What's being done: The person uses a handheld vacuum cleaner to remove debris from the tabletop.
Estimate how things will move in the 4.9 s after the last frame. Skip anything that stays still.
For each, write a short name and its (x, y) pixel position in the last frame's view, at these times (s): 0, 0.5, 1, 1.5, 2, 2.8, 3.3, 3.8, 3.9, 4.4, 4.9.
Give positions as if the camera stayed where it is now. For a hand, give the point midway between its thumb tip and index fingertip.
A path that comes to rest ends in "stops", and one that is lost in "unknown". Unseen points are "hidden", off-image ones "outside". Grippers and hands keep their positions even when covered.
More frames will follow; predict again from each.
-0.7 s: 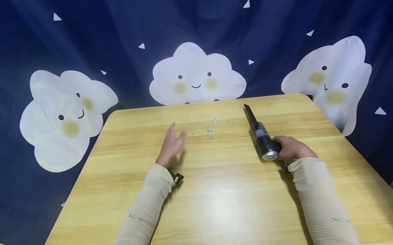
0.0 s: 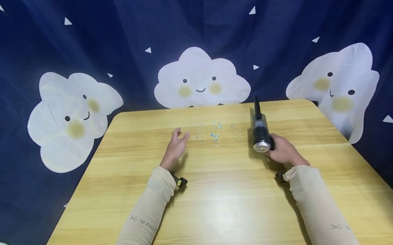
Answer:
black handheld vacuum cleaner: (261, 134) (264, 125) (265, 120) (264, 113) (267, 110) (259, 109) (255, 106) (251, 106) (250, 107) (246, 111) (245, 113)
left hand: (182, 130) (184, 129) (187, 131) (187, 133) (186, 133) (185, 132) (185, 136) (186, 139) (187, 139) (185, 145) (186, 144)
right hand: (266, 146) (264, 136) (262, 132) (261, 126) (261, 122) (252, 122) (249, 120) (245, 120) (244, 120) (241, 124) (240, 125)

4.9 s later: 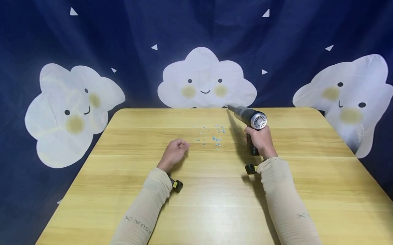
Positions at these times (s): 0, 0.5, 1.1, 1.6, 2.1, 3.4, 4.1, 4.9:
left hand: (188, 146) (187, 148) (188, 149) (187, 151) (187, 151) (188, 152) (191, 153) (191, 173)

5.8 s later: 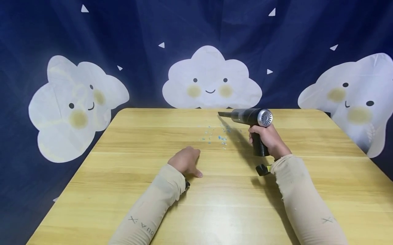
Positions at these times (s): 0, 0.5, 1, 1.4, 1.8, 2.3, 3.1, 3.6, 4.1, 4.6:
black handheld vacuum cleaner: (253, 118) (249, 118) (247, 119) (245, 119) (244, 119) (243, 119) (244, 120) (243, 120) (241, 120) (239, 121)
left hand: (198, 170) (198, 169) (199, 168) (211, 157) (201, 131) (196, 159) (193, 164) stops
right hand: (249, 129) (245, 130) (243, 132) (242, 133) (241, 133) (241, 133) (240, 134) (240, 134) stops

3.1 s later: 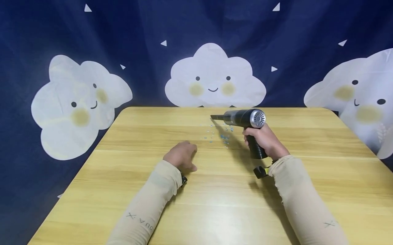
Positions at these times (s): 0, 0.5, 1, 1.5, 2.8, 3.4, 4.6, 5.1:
black handheld vacuum cleaner: (246, 119) (245, 120) (242, 120) (240, 121) (237, 122) (241, 121) (247, 120) (248, 120)

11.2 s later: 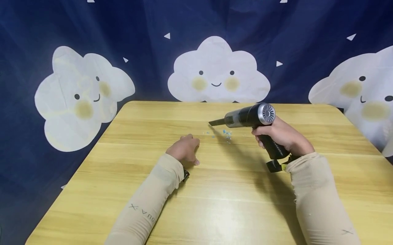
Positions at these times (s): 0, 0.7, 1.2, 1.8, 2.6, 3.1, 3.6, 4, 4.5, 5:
left hand: (197, 156) (197, 157) (198, 157) (198, 156) (197, 155) (198, 155) (204, 138) (200, 133) (194, 124) (195, 119)

